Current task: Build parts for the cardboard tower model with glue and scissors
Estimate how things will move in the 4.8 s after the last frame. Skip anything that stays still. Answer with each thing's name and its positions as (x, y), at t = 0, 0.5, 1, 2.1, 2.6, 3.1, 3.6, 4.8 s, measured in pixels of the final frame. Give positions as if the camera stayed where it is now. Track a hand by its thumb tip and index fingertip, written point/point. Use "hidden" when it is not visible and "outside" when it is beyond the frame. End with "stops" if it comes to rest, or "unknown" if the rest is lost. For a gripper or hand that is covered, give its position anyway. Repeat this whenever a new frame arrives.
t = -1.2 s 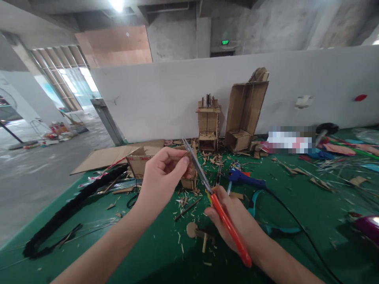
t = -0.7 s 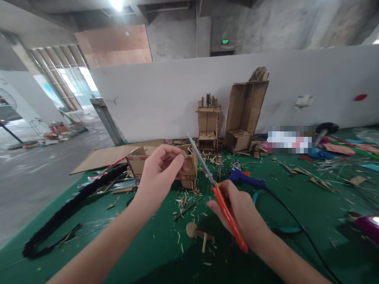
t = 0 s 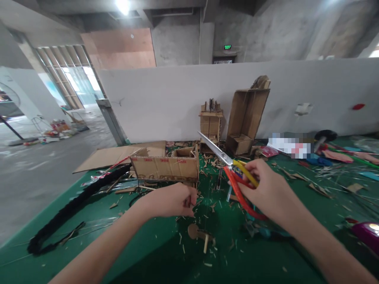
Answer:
red and yellow scissors: (234, 171) (310, 184) (298, 199) (305, 202) stops
cardboard tower with pulley and black string: (165, 167) (165, 167) (165, 167) (165, 167) (165, 167) (166, 164) (176, 163) (180, 153)
left hand: (194, 213)/(193, 208) (194, 208)/(200, 209) (190, 199)/(186, 202) (183, 168)/(189, 158) (186, 170)/(192, 159) (182, 170)/(194, 159) (173, 161)/(183, 142) (151, 138)/(146, 134)
right hand: (235, 181)/(244, 174) (311, 188)/(319, 184) (296, 186)/(305, 199) (211, 167)/(196, 151) (210, 167)/(196, 153) (198, 174)/(197, 155) (209, 169)/(209, 163) (207, 167)/(202, 142)

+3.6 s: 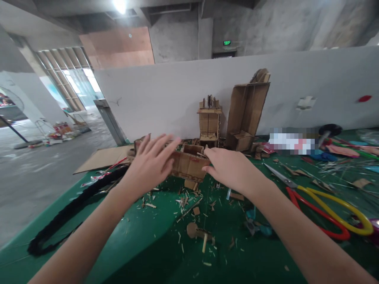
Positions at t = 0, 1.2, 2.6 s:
cardboard tower with pulley and black string: (174, 162) (177, 152) (187, 147)
left hand: (170, 159)/(179, 140) (147, 137)/(143, 134) (172, 166)/(176, 148)
right hand: (207, 167)/(208, 161) (205, 165)/(200, 140) (193, 167)/(218, 127)

